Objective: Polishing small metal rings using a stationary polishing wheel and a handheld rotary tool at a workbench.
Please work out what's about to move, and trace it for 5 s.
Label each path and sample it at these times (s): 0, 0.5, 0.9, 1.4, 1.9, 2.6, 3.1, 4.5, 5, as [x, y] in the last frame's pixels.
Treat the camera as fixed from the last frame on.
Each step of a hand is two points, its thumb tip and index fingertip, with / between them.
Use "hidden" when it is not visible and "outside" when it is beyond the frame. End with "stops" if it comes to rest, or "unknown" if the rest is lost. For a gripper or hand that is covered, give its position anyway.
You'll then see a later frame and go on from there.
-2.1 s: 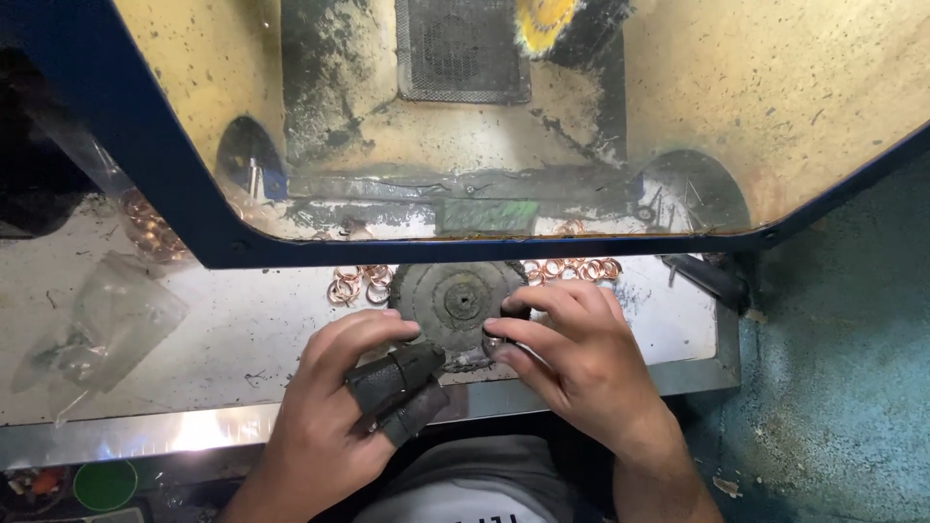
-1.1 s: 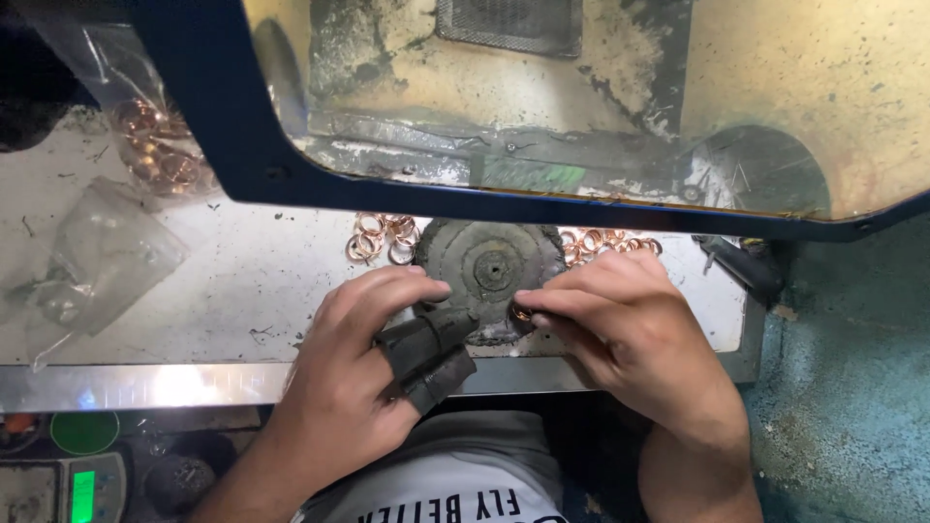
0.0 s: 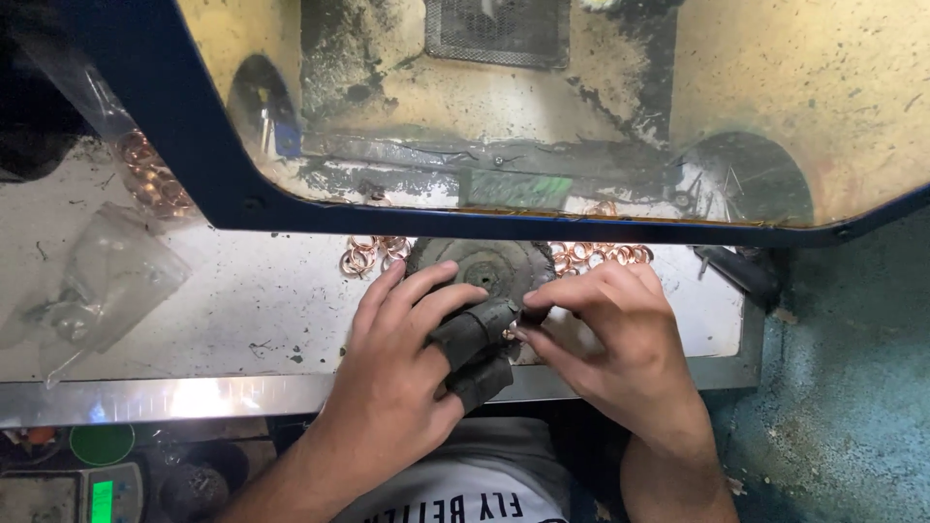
small flat dark blade: hidden hidden hidden hidden hidden hidden hidden [639, 325] [617, 328]
left hand: [486, 369]/[485, 322] [466, 378]/[458, 348] [486, 363]/[474, 349] [489, 363]/[470, 348] [518, 375]/[493, 332] [489, 371]/[480, 342] [494, 372]/[474, 350] [505, 363]/[471, 352] [488, 366]/[465, 360]
right hand: [520, 330]/[533, 303] [519, 334]/[545, 308] [751, 282]/[767, 266] [746, 230]/[764, 263] [722, 216]/[761, 190] [723, 236]/[740, 213] [764, 250]/[770, 246] [636, 336]/[642, 301] [610, 340]/[625, 312]

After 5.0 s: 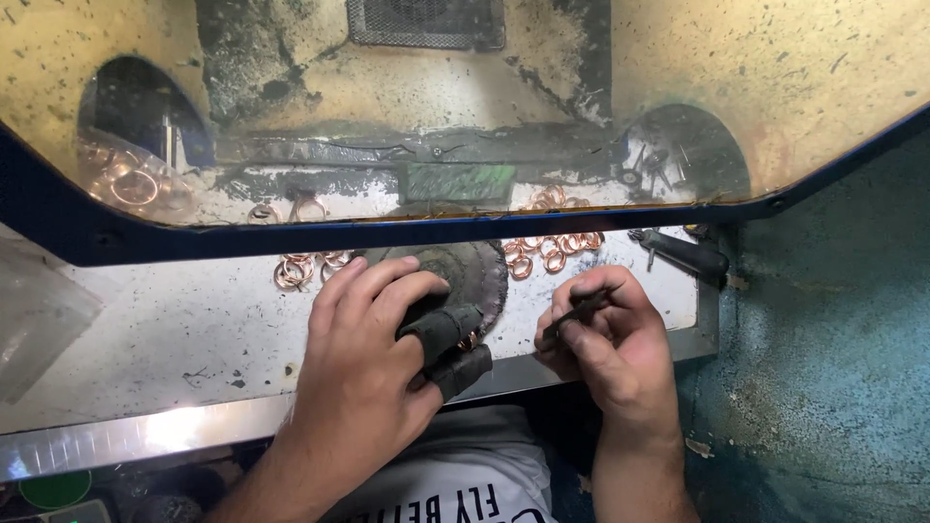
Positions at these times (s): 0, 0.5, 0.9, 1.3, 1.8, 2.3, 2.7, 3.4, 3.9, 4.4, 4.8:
copper ring: [466, 343] [472, 339] [474, 338] [468, 345] [472, 347] [476, 348] stops
small flat dark blade: [574, 312] [555, 318] [502, 339] [492, 340] [499, 346] [494, 349] hidden hidden hidden hidden hidden
left hand: [446, 365]/[421, 362] [429, 381]/[415, 369] [426, 375]/[410, 377] [423, 372]/[411, 371] [424, 364]/[419, 370] [412, 360]/[437, 337] [409, 361]/[434, 342] [418, 359]/[424, 352] [414, 358]/[422, 353] [416, 354]/[431, 345] [415, 363]/[416, 359]
right hand: [567, 325]/[581, 295] [549, 330]/[554, 316] [501, 347]/[509, 331] [493, 347]/[499, 330] [499, 347]/[510, 336] [494, 349]/[499, 335] [494, 357]/[500, 341] stops

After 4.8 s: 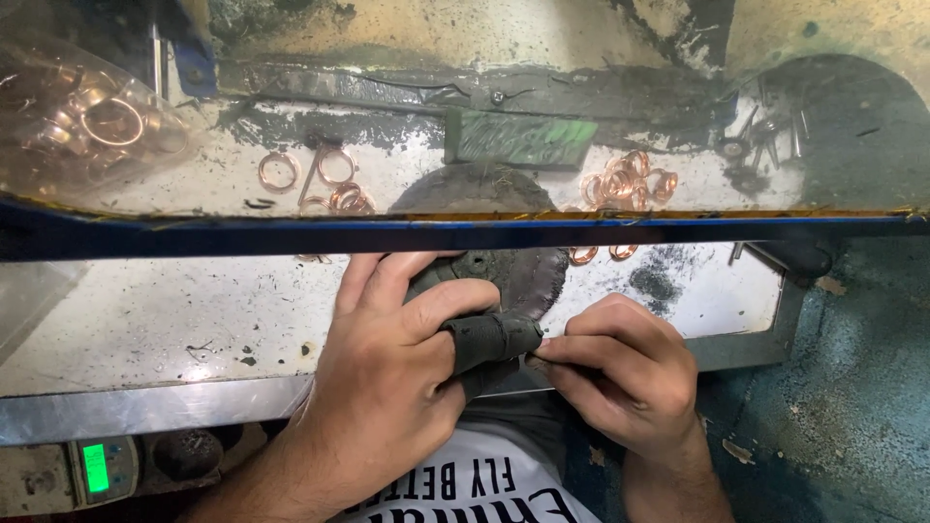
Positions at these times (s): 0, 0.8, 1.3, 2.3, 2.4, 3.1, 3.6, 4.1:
copper ring: [525, 357] [520, 348] [510, 347] [507, 349] [507, 348] [507, 351] [501, 354] hidden
small flat dark blade: hidden [528, 344] [692, 304] [699, 260] stops
left hand: [446, 359]/[450, 359] [441, 357]/[475, 335] [449, 368]/[468, 338] [446, 375]/[437, 374] [450, 374]/[435, 378] [474, 367]/[449, 364] [445, 377]/[447, 365] [468, 375]/[457, 370]
right hand: [538, 363]/[545, 346] [541, 358]/[549, 340] [701, 314]/[715, 313] [512, 358]/[527, 351] [511, 358]/[525, 351] [591, 351]/[585, 349] [507, 356]/[520, 354] [360, 460]/[348, 411]

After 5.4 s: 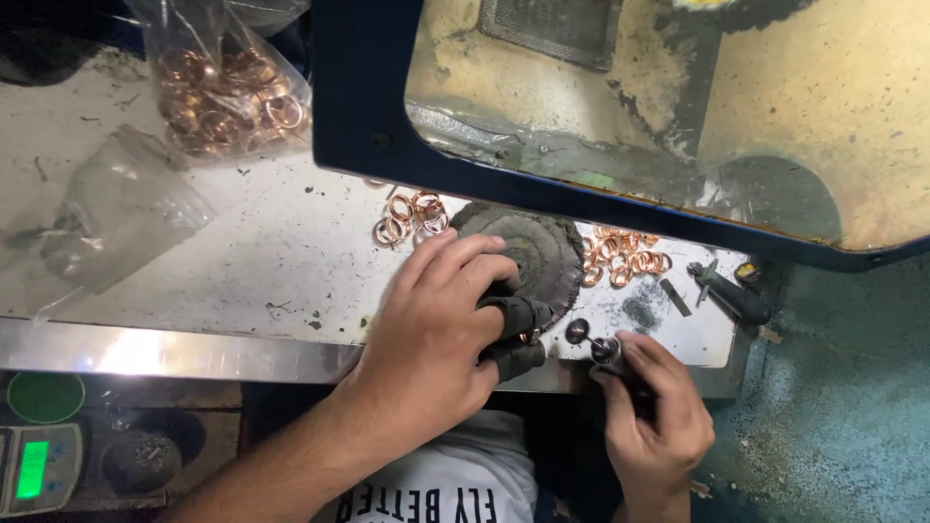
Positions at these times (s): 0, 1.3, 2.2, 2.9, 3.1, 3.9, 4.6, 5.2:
copper ring: [529, 336] [531, 338] [529, 343] [536, 333] [537, 334] [433, 234] hidden hidden
rotary tool handpiece: [622, 366] [589, 351] [694, 366] [684, 344] [685, 343] [682, 347] [716, 307] [634, 310]
left hand: [483, 353]/[489, 345] [477, 344]/[485, 346] [479, 353]/[488, 349] [529, 348]/[482, 344] [495, 350]/[475, 350] [398, 273]/[370, 262] [496, 377]/[498, 315] [510, 369]/[506, 317]
right hand: [599, 370]/[629, 353] [561, 352]/[581, 331] [672, 359]/[714, 351] [663, 338]/[702, 326] [662, 338]/[702, 325] [660, 334]/[697, 324] [672, 290]/[715, 271] [606, 319]/[616, 273]

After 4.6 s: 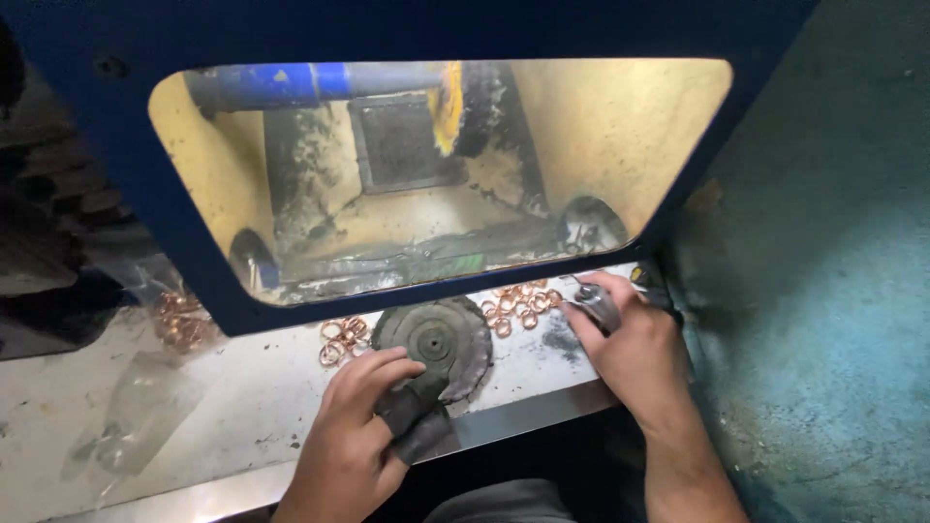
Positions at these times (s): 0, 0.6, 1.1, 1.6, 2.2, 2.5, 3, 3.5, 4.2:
rotary tool handpiece: [602, 309] [528, 337] [512, 332] [548, 332] [533, 349] [534, 346] [533, 319] [527, 300] [549, 302]
left hand: [428, 429]/[415, 381] [431, 419]/[415, 380] [462, 428]/[431, 385] [451, 404]/[439, 396] [443, 415]/[438, 400] [466, 404]/[450, 390] [473, 404]/[447, 396] [478, 405]/[449, 398] [467, 402]/[439, 402]
right hand: [566, 310]/[588, 283] [513, 352]/[501, 315] [470, 373]/[488, 296] [503, 359]/[554, 274] [491, 390]/[530, 292] [492, 387]/[534, 291] [510, 323]/[530, 294] [501, 301]/[547, 309] [535, 304]/[549, 282]

